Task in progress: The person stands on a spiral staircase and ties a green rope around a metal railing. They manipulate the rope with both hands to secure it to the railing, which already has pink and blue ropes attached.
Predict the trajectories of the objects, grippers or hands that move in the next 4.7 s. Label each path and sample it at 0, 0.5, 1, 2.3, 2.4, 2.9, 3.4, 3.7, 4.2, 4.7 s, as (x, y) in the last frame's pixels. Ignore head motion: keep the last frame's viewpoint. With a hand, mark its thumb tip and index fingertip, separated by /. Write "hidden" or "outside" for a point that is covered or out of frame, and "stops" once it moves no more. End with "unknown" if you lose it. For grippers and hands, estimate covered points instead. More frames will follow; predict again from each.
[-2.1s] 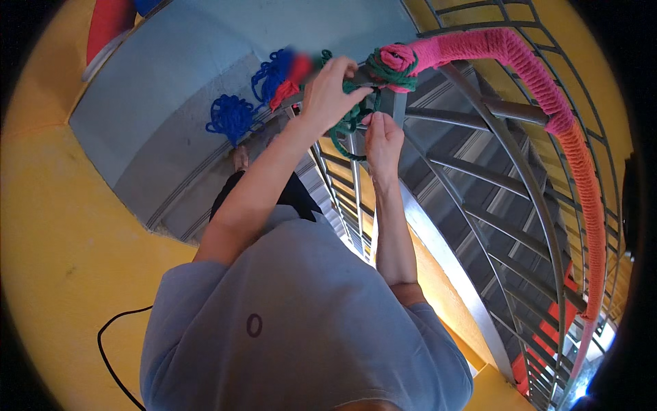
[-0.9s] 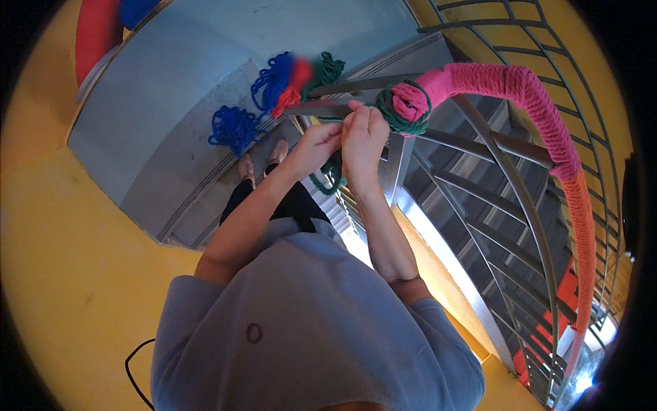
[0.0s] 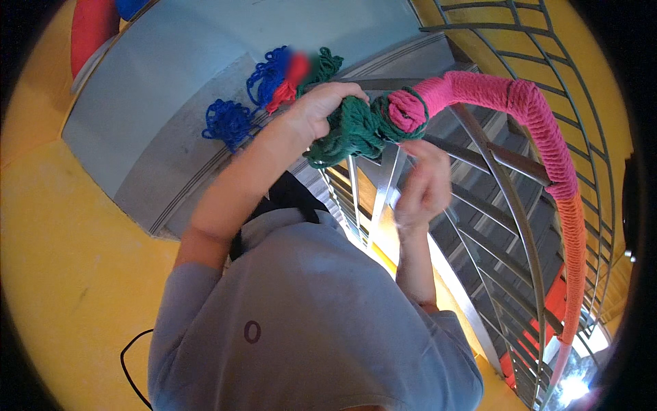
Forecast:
green rope: (351, 128) (343, 128) (342, 131) (452, 202) (451, 225) (428, 254) (373, 170) (382, 177) (397, 181) (398, 178)
left hand: (368, 95)/(367, 101) (376, 98)/(380, 92) (375, 98)/(377, 93) (386, 92)/(390, 90) (389, 89)/(393, 86) (387, 82)/(391, 86) (386, 80)/(394, 89) (387, 80)/(396, 86) (383, 131)/(372, 124) (378, 138)/(378, 134)
right hand: (412, 159)/(409, 151) (381, 88)/(366, 81) (399, 104)/(382, 94) (505, 244)/(514, 237) (494, 268)/(501, 261) (469, 265)/(475, 247) (420, 122)/(408, 115) (426, 121)/(420, 111) (431, 128)/(423, 128) (430, 129)/(425, 125)

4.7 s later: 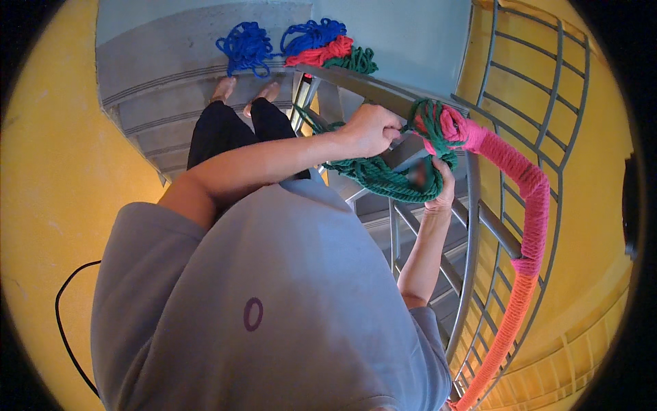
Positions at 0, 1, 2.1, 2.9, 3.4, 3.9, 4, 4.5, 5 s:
green rope: (385, 180) (385, 173) (439, 256) (396, 157) (411, 140) (394, 111) (390, 106) (404, 111) (386, 105)
left hand: (394, 134)/(395, 131) (411, 122)/(404, 116) (398, 97)/(399, 107) (407, 104)/(405, 120) (396, 87)/(406, 114) (381, 96)/(402, 112) (381, 93)/(401, 109) (390, 89)/(392, 105) (393, 89)/(396, 84)
right hand: (435, 158)/(431, 152) (445, 149)/(435, 142) (484, 263)/(490, 262) (391, 151)/(436, 154) (409, 139)/(459, 151) (383, 134)/(408, 113) (384, 132)/(406, 113) (377, 119)/(390, 115) (388, 117)/(397, 114)

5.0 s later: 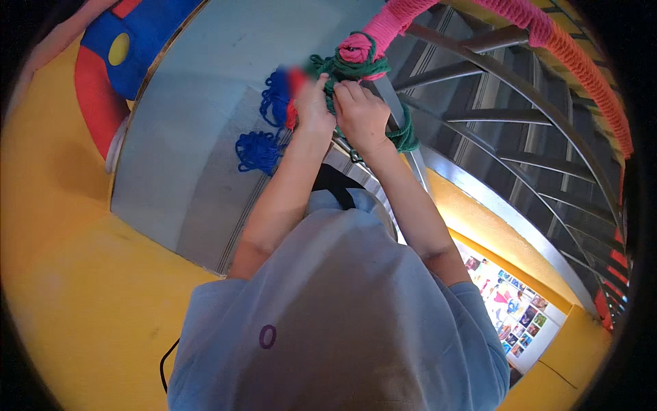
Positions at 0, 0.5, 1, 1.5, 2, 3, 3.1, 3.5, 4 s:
green rope: (333, 90) (399, 134) (361, 117) (345, 112) (350, 119) (351, 112) (353, 109) (354, 119) (343, 111)
left hand: (324, 76)/(322, 71) (322, 82)/(329, 70) (328, 79)/(328, 80) (304, 77)/(306, 76) (312, 79)/(296, 80) (320, 80)/(323, 89) (324, 75)/(325, 84) (328, 82)/(327, 86) (327, 101)/(325, 100)
right hand: (338, 97)/(338, 88) (332, 98)/(331, 82) (343, 148)/(336, 140) (332, 86)/(316, 77) (335, 95)/(320, 84) (332, 98)/(326, 101) (332, 100)/(331, 106) (358, 165)/(351, 165) (366, 196)/(359, 198)

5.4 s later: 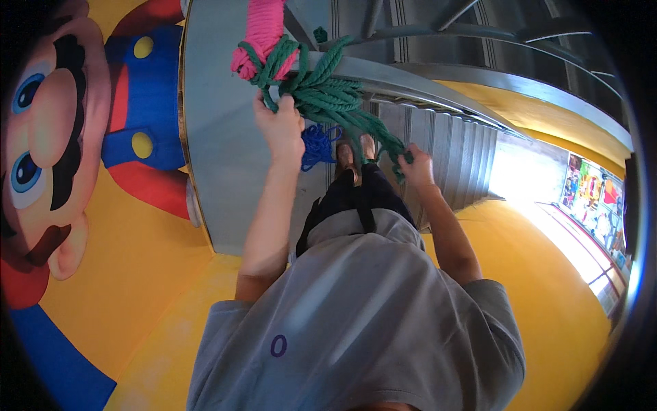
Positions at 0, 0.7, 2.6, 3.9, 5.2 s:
green rope: (334, 103) (322, 109) (313, 115) (324, 145) (319, 133)
left hand: (293, 96)/(272, 88) (286, 94)/(290, 103) (269, 102)/(281, 104) (265, 84)/(275, 80) (276, 83)/(286, 82)
right hand: (400, 156)/(406, 153) (368, 154)/(374, 132) (336, 60)/(338, 95) (332, 131)/(341, 160) (305, 99)/(303, 91)

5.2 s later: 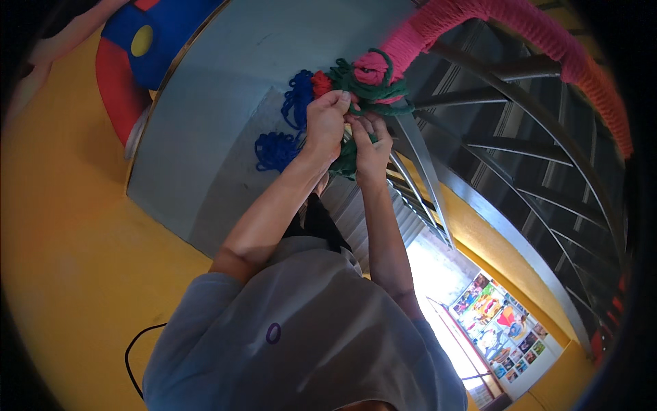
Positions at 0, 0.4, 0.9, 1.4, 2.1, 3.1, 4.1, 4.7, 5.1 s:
green rope: (347, 156) (354, 163) (351, 206) (370, 165) (365, 133) (327, 222) (320, 226) (300, 188) (374, 152)
left hand: (347, 93)/(355, 98) (346, 91)/(355, 98) (346, 92)/(354, 98) (343, 93)/(351, 97) (342, 90)/(352, 96) (358, 95)/(363, 105) (362, 89)/(362, 96) (364, 106)/(363, 118) (355, 103)/(352, 113)
right hand: (358, 123)/(359, 115) (366, 144)/(363, 153) (367, 196)/(360, 203) (400, 124)/(395, 125) (385, 101)/(381, 108) (335, 201)/(333, 213) (327, 222)/(324, 238) (296, 198)/(302, 198) (412, 114)/(403, 118)

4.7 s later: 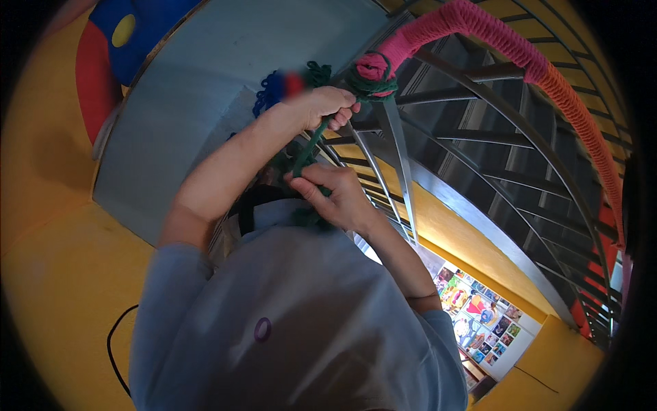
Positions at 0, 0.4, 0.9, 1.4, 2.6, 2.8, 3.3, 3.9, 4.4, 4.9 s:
green rope: (300, 170) (363, 140) (359, 147) (361, 147) (349, 129) (346, 126) (338, 134) (353, 94) (362, 133) (389, 139)
left hand: (356, 99)/(355, 110) (348, 96)/(343, 105) (326, 74)/(322, 78) (345, 105)/(350, 122) (337, 69)/(334, 80) (336, 64)/(333, 75) (344, 76)/(342, 90) (347, 93)/(350, 106) (355, 99)/(363, 108) (371, 111)/(376, 117)
right hand: (305, 175)/(307, 176) (397, 108)/(389, 111) (379, 111)/(371, 111) (366, 107)/(355, 110) (365, 103)/(355, 100) (365, 96)/(354, 93) (345, 100)/(345, 98) (354, 94)/(349, 90) (359, 90)/(353, 90) (369, 93)/(361, 97)

